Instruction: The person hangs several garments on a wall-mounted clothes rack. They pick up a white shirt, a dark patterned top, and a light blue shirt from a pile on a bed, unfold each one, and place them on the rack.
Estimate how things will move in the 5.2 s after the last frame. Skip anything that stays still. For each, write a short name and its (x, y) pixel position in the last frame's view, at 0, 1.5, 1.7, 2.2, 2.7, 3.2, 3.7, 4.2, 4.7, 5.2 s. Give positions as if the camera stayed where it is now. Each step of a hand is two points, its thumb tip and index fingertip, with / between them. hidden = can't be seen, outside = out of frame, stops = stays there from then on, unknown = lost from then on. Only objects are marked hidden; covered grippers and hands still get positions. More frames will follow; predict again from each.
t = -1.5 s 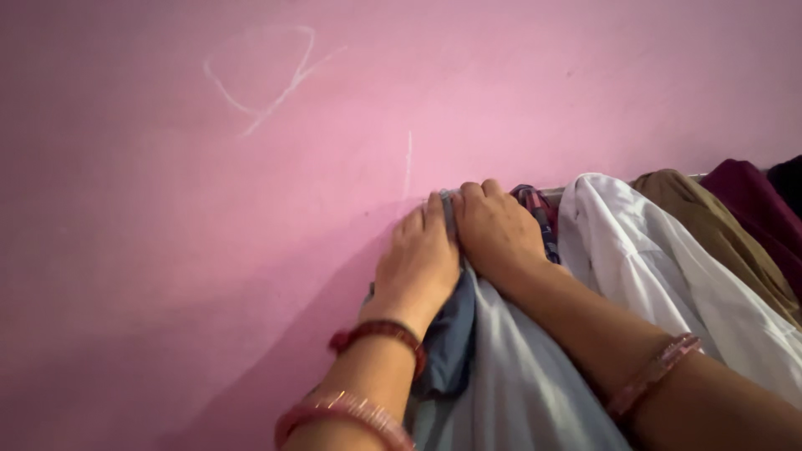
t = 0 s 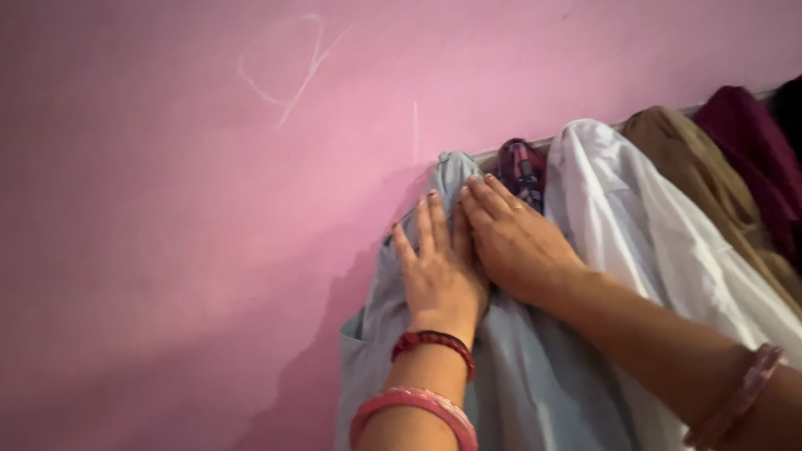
left hand: (471, 253)/(454, 194) (707, 421)/(645, 284) outside unknown
right hand: (480, 235)/(468, 190) (791, 314)/(775, 190) outside unknown

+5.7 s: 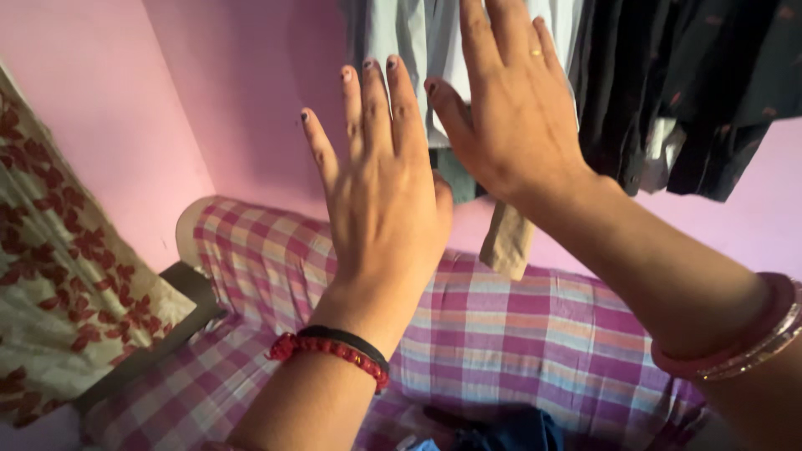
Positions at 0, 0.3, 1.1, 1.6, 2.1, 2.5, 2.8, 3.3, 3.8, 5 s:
light blue trousers: (424, 446) (424, 446) (424, 446) (424, 446) (424, 446) outside outside outside (485, 383) (358, 218)
left hand: (430, 175)/(391, 62) (456, 228)/(426, 145) (461, 342)/(453, 303) (441, 389)/(434, 355) (428, 437)/(415, 403) outside/(417, 443) outside/(425, 445) (441, 416)/(423, 403) (466, 309)/(452, 293) (317, 10)/outside
right hand: (436, 89)/outside (452, 167)/(483, 91) (466, 323)/(480, 286) (444, 370)/(449, 337) (431, 420)/(431, 385) (433, 445)/(422, 407) (437, 446)/(433, 402) (458, 398)/(447, 386) (500, 289)/(488, 268) (321, 46)/(316, 20)

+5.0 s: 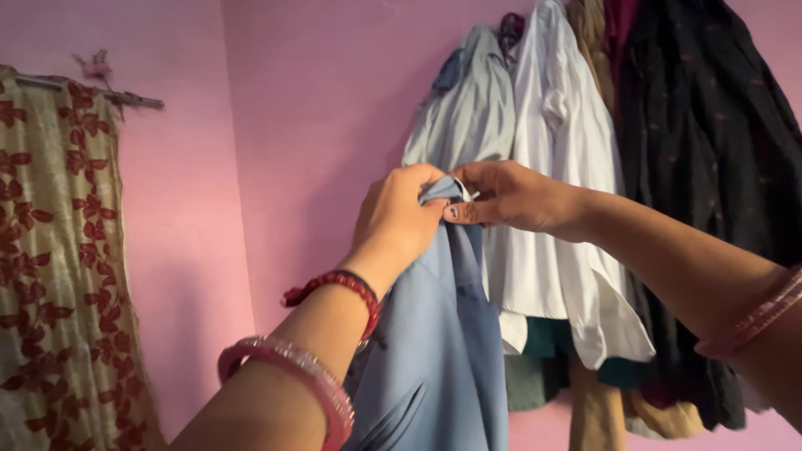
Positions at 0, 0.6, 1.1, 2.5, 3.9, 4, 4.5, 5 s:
light blue trousers: (436, 351) (422, 299) (404, 306) (443, 265) (570, 57) (574, 53) (553, 45) (520, 47)
left hand: (442, 200)/(438, 185) (410, 204)/(411, 216) (415, 173)/(413, 175) (448, 123)/(438, 124) (561, 5)/(549, 18) (559, 24)/(549, 38) (518, 29)/(517, 35) (485, 14)/(481, 17)
right hand: (447, 215)/(440, 205) (435, 155)/(439, 158) (426, 198)/(424, 200) (474, 113)/(466, 115) outside outside outside outside

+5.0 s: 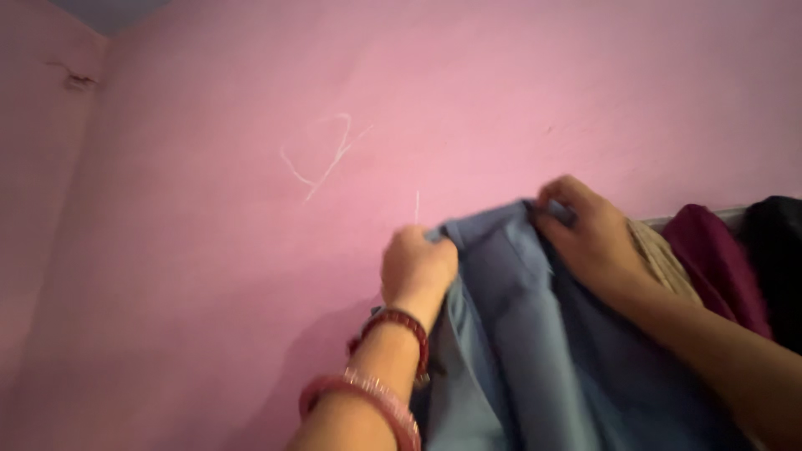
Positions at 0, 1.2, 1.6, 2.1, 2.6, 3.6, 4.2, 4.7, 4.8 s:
light blue trousers: (526, 338) (483, 352) (489, 363) (486, 371) (463, 395) (472, 394) (463, 409) (490, 415) (488, 408)
left hand: (442, 243)/(434, 243) (427, 265)/(424, 263) (427, 271)/(426, 275) (438, 277)/(444, 282) (413, 262)/(413, 278) (467, 257)/(449, 251) (466, 261)/(439, 258) stops
right hand: (540, 217)/(544, 201) (493, 250)/(491, 244) (445, 236)/(491, 256) (467, 240)/(491, 239) (452, 260)/(478, 258) (469, 248)/(482, 262) (477, 298)/(485, 252) (495, 268)/(498, 249) (493, 268)/(499, 241)

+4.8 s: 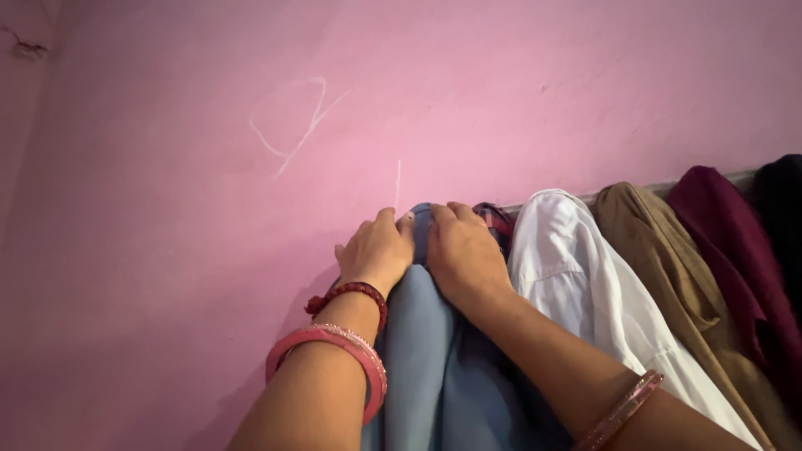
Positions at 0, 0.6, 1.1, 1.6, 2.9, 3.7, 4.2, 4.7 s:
light blue trousers: (429, 353) (447, 329) (529, 265) (564, 297) (585, 329) (621, 333) (574, 314) (568, 314)
left hand: (409, 218)/(390, 223) (434, 265)/(420, 251) (496, 179)/(476, 193) (509, 188)/(511, 191) (520, 216)/(523, 223) (543, 190)/(549, 174) (517, 196)/(528, 177) (510, 200)/(509, 188)
right hand: (433, 225)/(439, 202) (461, 255)/(472, 237) (538, 162)/(531, 144) (564, 178)/(557, 176) (546, 199)/(575, 199) (596, 196)/(584, 187) (547, 193)/(568, 183) (529, 206)/(567, 198)

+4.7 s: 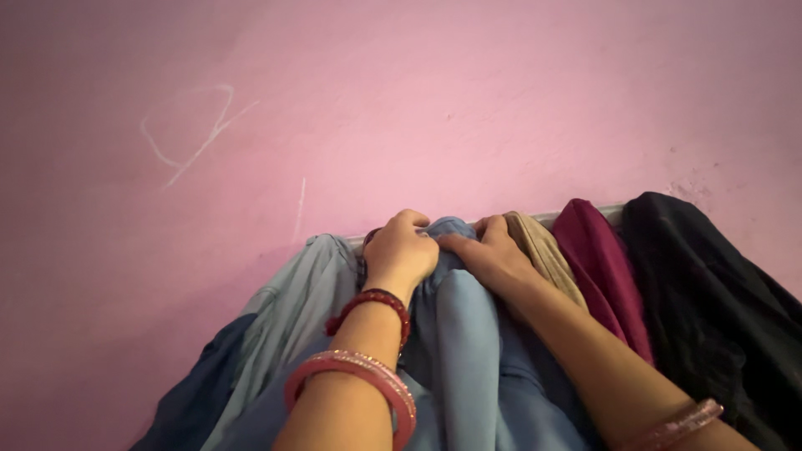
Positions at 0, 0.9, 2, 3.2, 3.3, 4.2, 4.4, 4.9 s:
light blue trousers: (470, 357) outside hidden hidden hidden hidden hidden hidden
left hand: (425, 231)/(424, 219) (448, 217)/(430, 194) unknown
right hand: (442, 238)/(481, 229) (472, 215)/(484, 179) unknown

